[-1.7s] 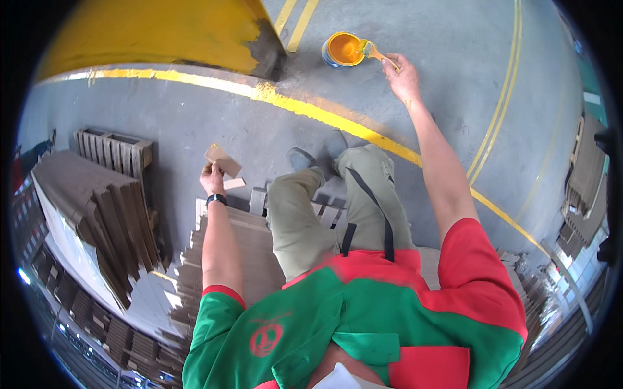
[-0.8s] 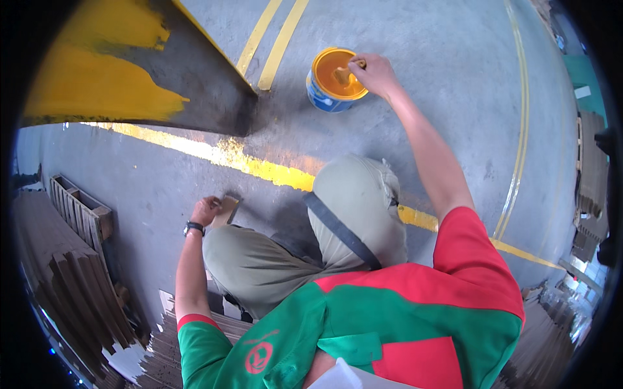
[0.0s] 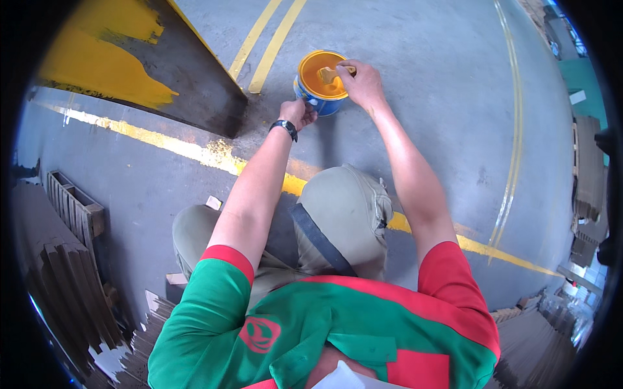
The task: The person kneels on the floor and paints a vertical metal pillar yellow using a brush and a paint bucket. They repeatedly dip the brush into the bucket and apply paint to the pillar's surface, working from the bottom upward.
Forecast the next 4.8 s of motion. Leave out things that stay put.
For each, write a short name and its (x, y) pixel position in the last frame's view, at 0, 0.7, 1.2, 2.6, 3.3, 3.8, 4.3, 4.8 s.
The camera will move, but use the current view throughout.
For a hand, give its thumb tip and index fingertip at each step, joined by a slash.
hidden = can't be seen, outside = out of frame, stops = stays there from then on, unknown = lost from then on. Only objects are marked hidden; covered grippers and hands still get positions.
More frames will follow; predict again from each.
wooden-handled paintbrush: (336, 73) (306, 103) (300, 116) (284, 111) (288, 118) (296, 106) (282, 114) (227, 77)
bucket of yellow paint: (323, 83) (300, 109) (290, 117) (278, 123) (285, 125) stops
left hand: (303, 94)/(309, 102) (276, 130)/(285, 131) (264, 131)/(268, 135) (287, 154)/(298, 149) (276, 159)/(278, 160) (287, 152)/(297, 155) (243, 148)/(235, 161) (262, 178)/(253, 178)
right hand: (339, 67)/(341, 65) (321, 94)/(319, 95) (319, 112)/(316, 110) (284, 104)/(286, 99) (283, 118)/(286, 112) (301, 102)/(302, 95) (295, 103)/(295, 103) (257, 74)/(252, 67)

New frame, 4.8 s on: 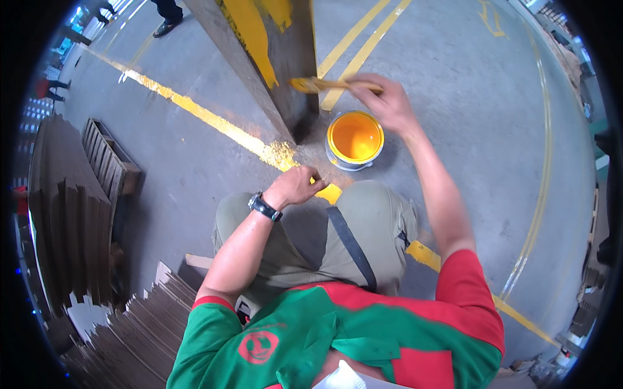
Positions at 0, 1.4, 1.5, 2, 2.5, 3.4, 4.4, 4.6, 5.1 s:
wooden-handled paintbrush: (329, 85) (296, 73) (295, 91) (293, 77) (307, 72) (307, 94) (355, 55) (358, 134) (358, 130)
left hand: (325, 182)/(315, 181) (325, 194)/(319, 185) (323, 194)/(317, 183) (322, 196)/(316, 186) (328, 201)/(321, 191) (331, 208)/(329, 193) (327, 205)/(324, 193) stops
right hand: (356, 90)/(350, 83) (315, 97)/(306, 82) (312, 107)/(300, 95) (312, 80)/(307, 72) (316, 98)/(310, 88) (315, 108)/(308, 100) (360, 72)/(359, 60) (359, 130)/(364, 125) (368, 126)/(370, 124)

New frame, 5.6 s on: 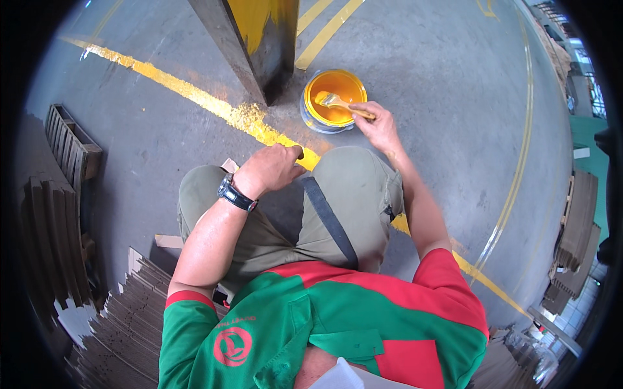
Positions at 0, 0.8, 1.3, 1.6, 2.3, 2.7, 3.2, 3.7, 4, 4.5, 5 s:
wooden-handled paintbrush: (342, 104) (351, 87) (307, 18) (273, 56) (283, 25) (292, 5) (279, 54) outside outside (282, 57) hidden
left hand: (301, 170)/(295, 156) (302, 172)/(296, 158) (298, 169)/(291, 154) (292, 168)/(287, 154) (194, 170)/(196, 157) (186, 181)/(183, 165) (196, 176)/(192, 164) (197, 172)/(194, 160) (198, 173)/(195, 161) (200, 177)/(195, 164) (233, 160)/(231, 149)
right hand: (355, 116)/(353, 107) (384, 93)/(372, 96) (328, 37)/(325, 24) (280, 64)/(273, 52) (307, 40)/(297, 31) (318, 9)/(309, 3) (295, 41)/(287, 52) outside outside (295, 41)/(290, 45) unknown

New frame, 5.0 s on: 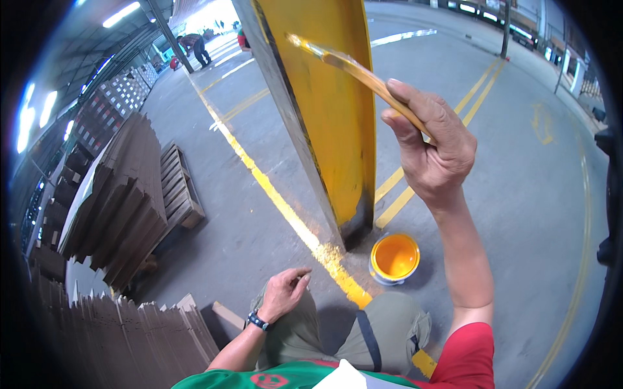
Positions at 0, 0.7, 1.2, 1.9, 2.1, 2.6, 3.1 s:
wooden-handled paintbrush: (352, 69) (335, 180) (337, 157) (393, 253) (397, 251) (399, 259) (416, 246)
left hand: (306, 279)/(308, 271) (299, 281)/(301, 274) stops
right hand: (385, 118)/(396, 82) (362, 195)/(348, 179) (364, 187)/(348, 166) (391, 252)/(394, 250) (402, 248)/(403, 245) (419, 262)/(415, 261) (431, 268)/(432, 258)

